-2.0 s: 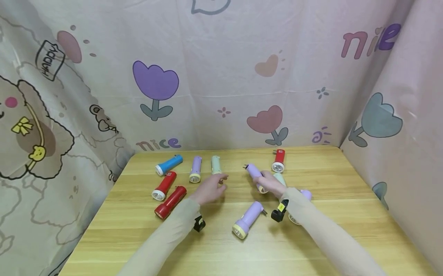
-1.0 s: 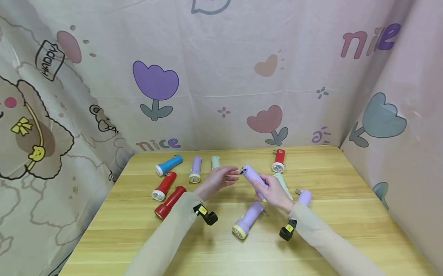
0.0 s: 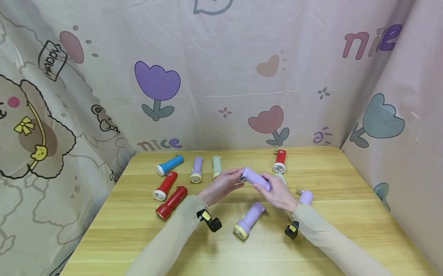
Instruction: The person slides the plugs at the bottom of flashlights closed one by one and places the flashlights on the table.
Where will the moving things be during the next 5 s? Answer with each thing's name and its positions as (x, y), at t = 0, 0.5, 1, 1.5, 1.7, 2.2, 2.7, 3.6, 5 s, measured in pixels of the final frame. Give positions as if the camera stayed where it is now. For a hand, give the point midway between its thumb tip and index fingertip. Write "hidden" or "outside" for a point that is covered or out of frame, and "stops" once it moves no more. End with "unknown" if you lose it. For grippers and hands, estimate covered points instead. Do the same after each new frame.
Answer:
right hand: (251, 184) (251, 183) (252, 183) (251, 183) (251, 183) (251, 184) (249, 185) (247, 185) (246, 193)

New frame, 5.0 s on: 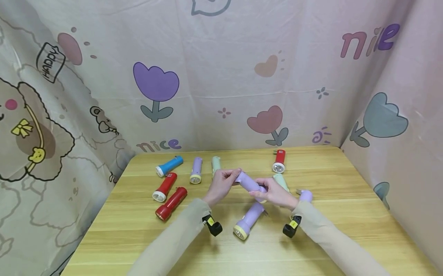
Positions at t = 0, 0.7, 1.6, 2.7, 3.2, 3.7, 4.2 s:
purple flashlight with yellow rim: (251, 186) (249, 189) (247, 190) (244, 192) (242, 182) (240, 166) (241, 164)
left hand: (238, 173) (236, 172) (234, 173) (231, 173) (219, 180) (218, 190) (217, 174)
right hand: (246, 193) (244, 199) (243, 200) (241, 203) (237, 190) (233, 173) (235, 172)

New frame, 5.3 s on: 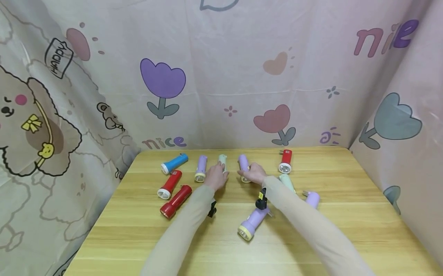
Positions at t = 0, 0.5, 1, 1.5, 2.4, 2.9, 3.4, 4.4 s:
left hand: (222, 170) (222, 170) (222, 169) (222, 171) (222, 168) (224, 163) (249, 171) (264, 196)
right hand: (239, 174) (239, 173) (239, 172) (238, 171) (238, 171) (245, 162) (264, 156) (285, 193)

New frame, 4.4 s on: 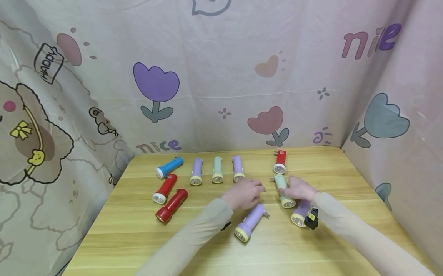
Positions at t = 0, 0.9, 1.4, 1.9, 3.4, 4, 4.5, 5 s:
pale green flashlight with yellow rim: (284, 191) (284, 191) (284, 191) (279, 192) (269, 173) (259, 176) stops
left hand: (260, 196) (259, 198) (256, 197) (253, 195) (238, 166) (244, 169) stops
right hand: (280, 193) (277, 197) (279, 195) (274, 193) (261, 175) (255, 180) stops

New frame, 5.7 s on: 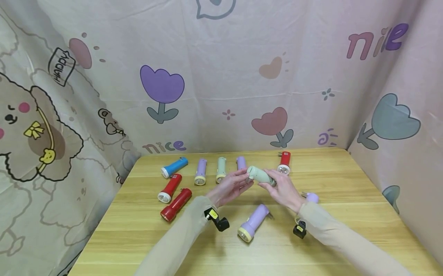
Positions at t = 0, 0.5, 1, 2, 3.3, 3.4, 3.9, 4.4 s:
pale green flashlight with yellow rim: (262, 176) (261, 178) (261, 179) (261, 180) (260, 185) (260, 186) (257, 188) (258, 189)
left hand: (247, 174) (248, 174) (246, 175) (247, 174) (245, 173) (245, 174) (242, 174) (234, 182)
right hand: (256, 179) (255, 182) (256, 183) (255, 183) (253, 185) (254, 187) (256, 193) (255, 193)

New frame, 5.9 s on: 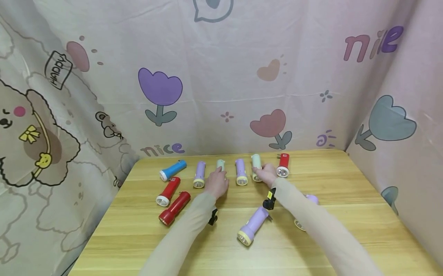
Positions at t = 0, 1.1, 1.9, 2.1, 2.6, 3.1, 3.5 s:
left hand: (223, 177) (233, 172) (244, 178) (244, 177) (248, 172) (257, 174) (258, 176)
right hand: (252, 170) (258, 174) (260, 176) (261, 175) (265, 162) (277, 155) (276, 158)

